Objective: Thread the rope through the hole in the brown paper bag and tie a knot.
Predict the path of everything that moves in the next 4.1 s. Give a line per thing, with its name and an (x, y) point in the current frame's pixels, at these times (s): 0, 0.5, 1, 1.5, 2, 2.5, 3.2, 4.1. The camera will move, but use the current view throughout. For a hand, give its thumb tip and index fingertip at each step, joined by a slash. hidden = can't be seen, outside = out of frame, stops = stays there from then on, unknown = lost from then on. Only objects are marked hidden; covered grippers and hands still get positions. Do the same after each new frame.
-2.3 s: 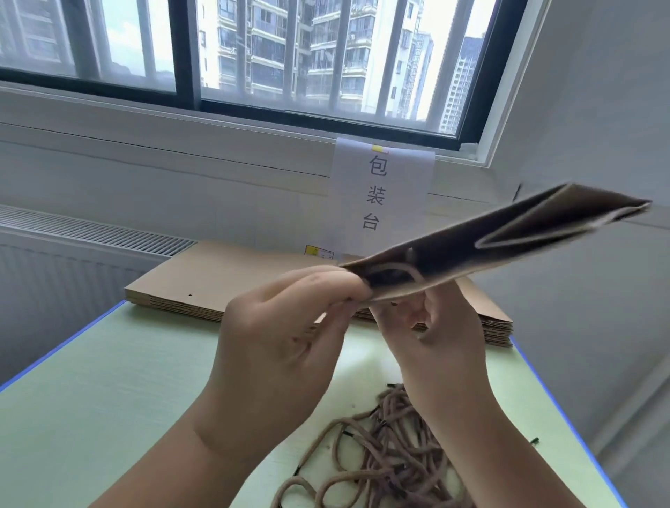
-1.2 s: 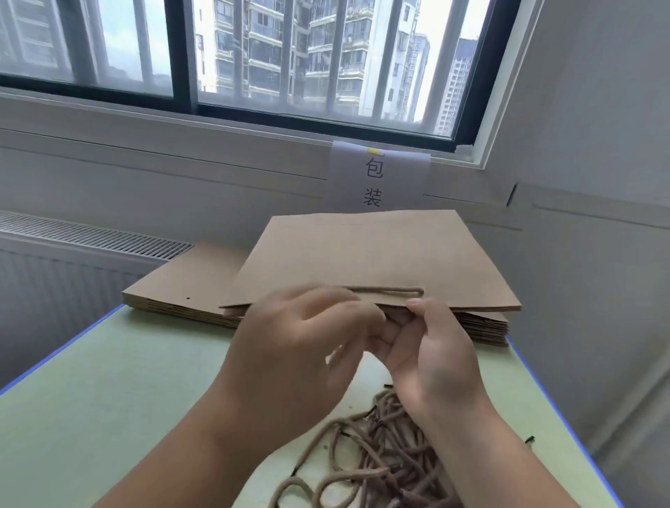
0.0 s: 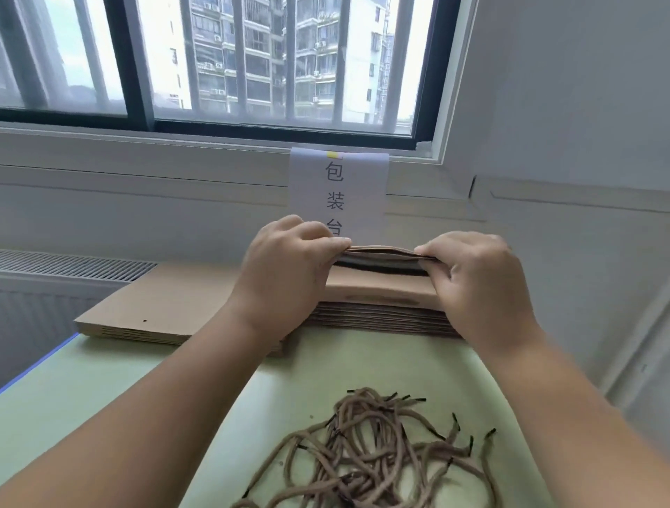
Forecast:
brown paper bag with rope handles: (379, 258) (386, 280) (374, 282) (379, 289) (378, 294) (363, 287) (367, 293) (350, 302)
left hand: (335, 243)/(347, 243) (332, 287)/(343, 281) (348, 311)/(351, 282) (365, 345)/(356, 297) (366, 344)/(355, 300) (366, 335)/(356, 287) (370, 346)/(357, 298) (290, 301)/(291, 291)
right hand: (427, 259)/(420, 256) (428, 297)/(404, 288) (424, 315)/(402, 288) (421, 340)/(389, 299) (422, 340)/(389, 300) (407, 322)/(396, 288) (403, 334)/(396, 298) (358, 351)/(355, 341)

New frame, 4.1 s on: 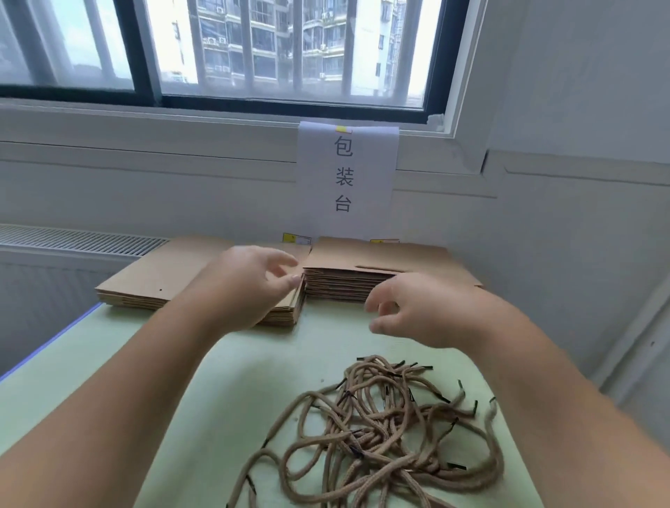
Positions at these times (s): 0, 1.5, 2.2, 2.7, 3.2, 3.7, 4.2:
brown paper bag with punched holes: (178, 268) (192, 276) (184, 264) (195, 263) (215, 223) (276, 237) (274, 237)
brown rope with black tips: hidden (315, 360) (314, 357) (314, 371) (332, 317) (338, 304) (293, 224)
left hand: (300, 271)/(300, 263) (205, 304)/(213, 295) (175, 274)/(166, 285) (148, 275)/(119, 235) (146, 268)/(129, 219) (238, 250)/(191, 190) (269, 258)/(189, 178)
right hand: (366, 319)/(362, 310) (325, 348)/(331, 351) (326, 350)/(331, 353) (325, 349)/(315, 360) (334, 324)/(308, 321) (326, 296)/(319, 296) (288, 227)/(279, 234)

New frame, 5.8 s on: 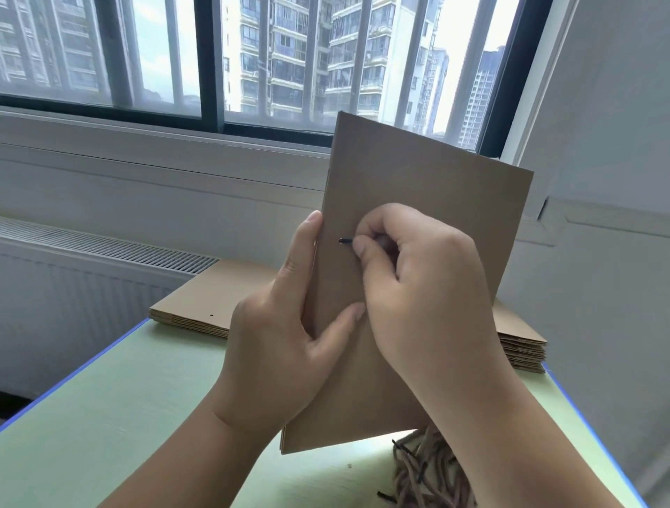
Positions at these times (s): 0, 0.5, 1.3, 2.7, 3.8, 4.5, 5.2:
brown paper bag with punched holes: (396, 283) (400, 288) (373, 325) (400, 313) (397, 309) (382, 283) (374, 278)
brown rope with black tips: (356, 242) (360, 244) hidden (382, 311) (386, 318) (379, 307) (380, 316)
left hand: (356, 307)/(313, 212) (349, 288)/(314, 210) (294, 289)/(336, 266) (353, 294)/(358, 304) (365, 333)/(353, 342) (346, 323)/(330, 339) (324, 351)/(305, 359)
right hand: (364, 238)/(355, 247) (368, 243)/(361, 256) (347, 260)/(343, 269) (385, 309)/(375, 313) (392, 320)/(391, 332) (378, 323)/(368, 341) (374, 338)/(368, 367)

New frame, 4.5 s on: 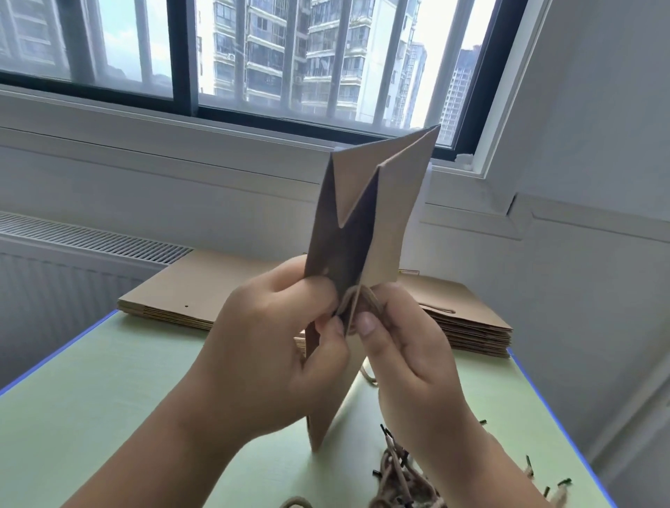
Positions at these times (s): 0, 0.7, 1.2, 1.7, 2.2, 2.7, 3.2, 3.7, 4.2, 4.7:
brown paper bag with punched holes: (364, 272) (355, 267) (345, 258) (343, 274) (292, 253) (283, 262) (263, 252) (300, 268) (330, 260) (354, 283)
brown rope with black tips: (361, 295) (361, 304) (353, 285) (343, 297) (307, 274) (303, 275) (259, 266) (295, 290) (307, 290) (329, 293)
left hand: (329, 311)/(313, 327) (305, 340)/(287, 348) (310, 323)/(317, 332) (317, 278)/(320, 313) (261, 257)/(238, 304) (248, 259)/(228, 303) (222, 249)/(200, 289) (262, 265)/(247, 307) (292, 275)/(279, 314) (316, 366)/(332, 336)
right hand: (360, 311)/(350, 329) (355, 326)/(349, 355) (338, 326)/(335, 344) (340, 330)/(336, 350) (339, 349)/(350, 377) (341, 355)/(354, 386) (357, 361)/(361, 382) (309, 398)/(323, 395) (309, 387)/(309, 396) (341, 351)/(336, 337)

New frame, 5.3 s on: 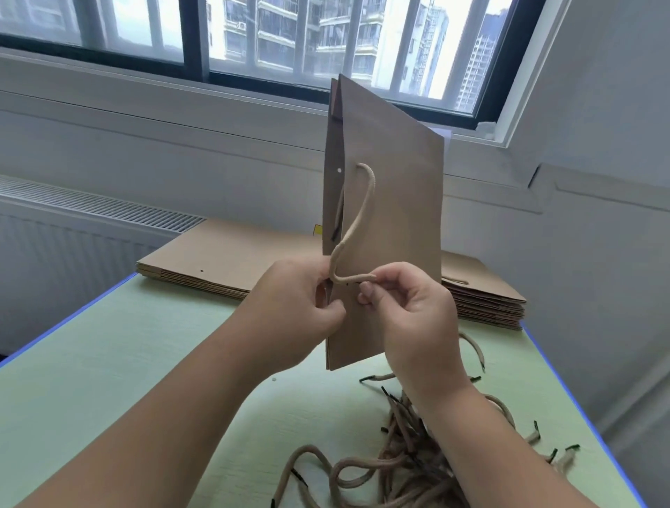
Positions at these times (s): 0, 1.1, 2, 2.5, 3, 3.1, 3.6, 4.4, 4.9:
brown paper bag with punched holes: (385, 222) (379, 239) (338, 266) (330, 275) (333, 277) (336, 277) (384, 199) (403, 252) (396, 234)
brown rope with black tips: (352, 230) (358, 237) (343, 254) (321, 266) (318, 264) (321, 265) (324, 252) (303, 207) (289, 177)
left hand: (337, 301)/(352, 305) (341, 293)/(341, 315) (306, 235)/(311, 260) (292, 224)/(303, 248) (300, 228)/(307, 251) (304, 229)/(310, 255) (310, 228)/(325, 221) (315, 238)/(349, 225) (314, 230)/(295, 222)
right hand: (364, 287)/(362, 284) (347, 294)/(360, 308) (335, 323)/(350, 294) (319, 336)/(331, 305) (305, 348)/(313, 319) (304, 347)/(313, 320) (320, 321)/(343, 293) (483, 260)/(503, 232) (472, 257)/(498, 242)

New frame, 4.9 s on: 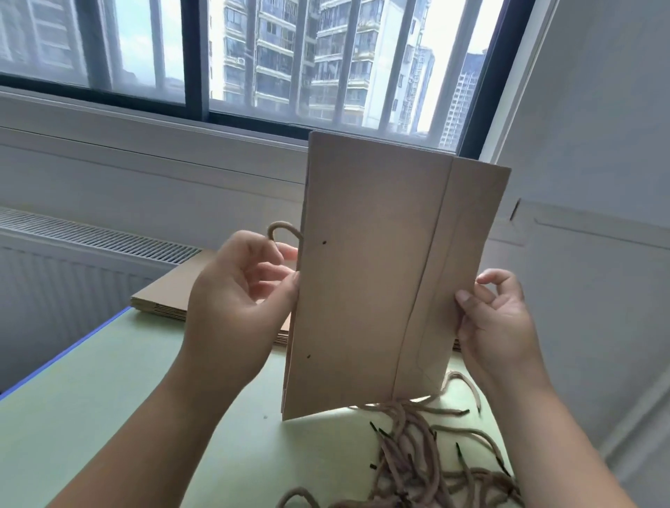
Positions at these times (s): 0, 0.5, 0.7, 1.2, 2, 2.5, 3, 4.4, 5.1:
brown paper bag with punched holes: (382, 274) (377, 276) (381, 273) (381, 276) (378, 278) (347, 261) (355, 261) (350, 280) (362, 277)
brown rope with black tips: (281, 226) (290, 257) (289, 251) hidden hidden hidden hidden hidden hidden
brown rope with black tips: hidden hidden hidden hidden (390, 411) (390, 411) (378, 425) (366, 373) (375, 283)
left hand: (304, 274)/(286, 268) (285, 263)/(297, 245) (281, 264)/(286, 240) (285, 263)/(295, 266) (298, 295)/(315, 299) (286, 287)/(304, 289) (294, 289)/(311, 293) (310, 278)/(332, 244) (325, 260)/(322, 273)
right hand: (455, 293)/(479, 280) (450, 294)/(472, 283) (452, 295)/(473, 281) (452, 294)/(469, 276) (451, 295)/(470, 277) (426, 285)/(428, 276) (356, 385)/(358, 396) (342, 256)/(343, 262) (347, 263)/(348, 273)

